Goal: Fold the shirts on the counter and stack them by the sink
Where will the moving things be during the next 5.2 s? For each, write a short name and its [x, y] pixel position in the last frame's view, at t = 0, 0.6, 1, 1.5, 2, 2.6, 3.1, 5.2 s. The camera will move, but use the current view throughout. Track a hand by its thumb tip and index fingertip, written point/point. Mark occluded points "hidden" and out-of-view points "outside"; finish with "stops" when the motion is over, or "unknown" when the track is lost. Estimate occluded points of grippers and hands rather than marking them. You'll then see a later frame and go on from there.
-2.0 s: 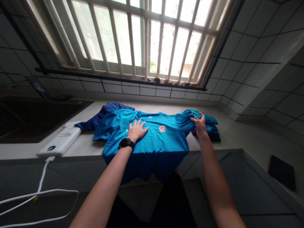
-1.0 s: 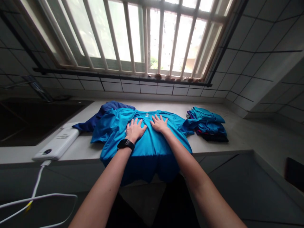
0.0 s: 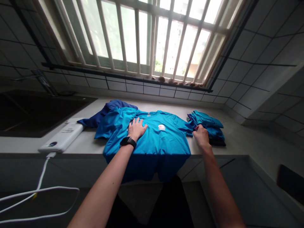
right hand: [195, 131]/[193, 128] [193, 132]/[189, 130] [187, 129]/[188, 132] [160, 126]/[159, 120] [177, 121]/[176, 118] [190, 121]/[190, 121] [184, 118]/[181, 120] [172, 123]/[170, 121]

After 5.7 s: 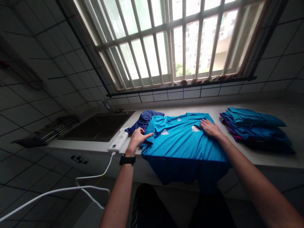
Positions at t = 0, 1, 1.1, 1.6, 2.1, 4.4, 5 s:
left hand: [152, 135]/[145, 134] [150, 116]/[150, 117] [154, 120]/[154, 120] [168, 133]/[167, 132] [157, 120]/[158, 118] [171, 119]/[171, 117] [170, 144]/[170, 144]
right hand: [201, 124]/[199, 121] [200, 124]/[199, 121] [199, 124]/[199, 121] [200, 123]/[198, 121] [204, 122]/[200, 122] [201, 109]/[202, 107] [212, 144]/[206, 142]

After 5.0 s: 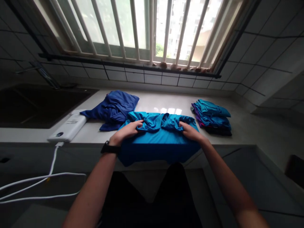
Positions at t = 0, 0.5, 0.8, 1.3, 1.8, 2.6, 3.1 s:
bright blue T-shirt with white print: [161, 134] [163, 129] [164, 132] [163, 135] [164, 129] stops
right hand: [182, 132]/[177, 130] [183, 110]/[181, 112] [184, 126]/[183, 129] [191, 144]/[195, 144] [183, 124]/[180, 122] [195, 122]/[201, 127] [209, 125]/[210, 124]

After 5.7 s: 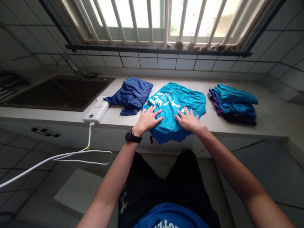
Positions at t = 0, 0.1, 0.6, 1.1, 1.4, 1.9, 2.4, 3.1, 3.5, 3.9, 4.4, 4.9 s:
bright blue T-shirt with white print: [175, 109] [173, 108] [175, 110] [175, 111] [176, 113] [175, 106] [170, 109] [173, 112] [175, 106] [176, 104] [163, 115] [122, 63]
left hand: [161, 118]/[161, 110] [162, 120]/[161, 112] [149, 133]/[158, 120] [147, 131]/[157, 129] [146, 129]/[149, 127] [159, 107]/[160, 98] [168, 122]/[162, 114] [152, 128]/[162, 124] [156, 104]/[157, 98] [169, 108]/[170, 104] [161, 133]/[166, 119] [117, 89]/[126, 76]
right hand: [174, 117]/[174, 110] [174, 116]/[175, 109] [179, 140]/[174, 123] [191, 135]/[180, 131] [206, 135]/[193, 129] [189, 100]/[185, 95] [186, 105]/[182, 101] [184, 133]/[173, 127] [190, 113]/[187, 116] [181, 112]/[181, 106] [172, 117]/[178, 108] [139, 62]/[136, 45]

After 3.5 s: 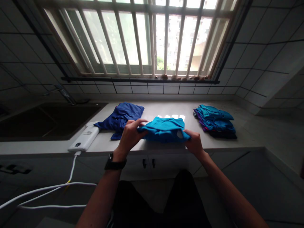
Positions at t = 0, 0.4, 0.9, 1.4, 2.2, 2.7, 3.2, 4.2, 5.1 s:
bright blue T-shirt with white print: [164, 130] [165, 125] [155, 138] [117, 99] [119, 113] [118, 113] [119, 115] stops
teal T-shirt with white logo: [215, 113] [215, 113] [215, 113] [215, 113] [215, 113] [215, 113] [215, 113] [211, 113] [169, 118]
left hand: [147, 127]/[148, 121] [161, 128]/[161, 124] [155, 155]/[158, 140] [110, 117]/[120, 105] [129, 124]/[125, 117] [140, 115]/[135, 110] [142, 118]/[141, 112] [151, 125]/[151, 124] [155, 127]/[154, 122]
right hand: [179, 133]/[178, 135] [172, 131]/[171, 125] [164, 136]/[169, 127] [131, 94]/[129, 81] [126, 121]/[128, 115] [155, 138]/[150, 137] [155, 137]/[151, 137] [213, 108]/[217, 104] [176, 88]/[175, 93]

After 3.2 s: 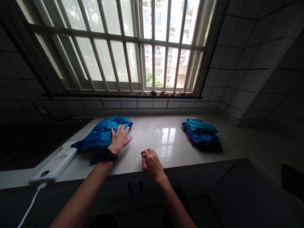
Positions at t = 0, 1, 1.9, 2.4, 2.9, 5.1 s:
teal T-shirt with white logo: [200, 125] [198, 127] [157, 135] [155, 137] [158, 143] [158, 171]
left hand: [131, 135]/[130, 129] [140, 143]/[141, 141] [145, 145]/[143, 139] [135, 138]/[138, 137] [132, 138]/[133, 133] [131, 136]/[134, 140]
right hand: [143, 157]/[140, 157] [199, 122]/[203, 119] [162, 106]/[162, 111] [170, 97]/[170, 102] [186, 112]/[183, 117] [176, 128]/[172, 125]

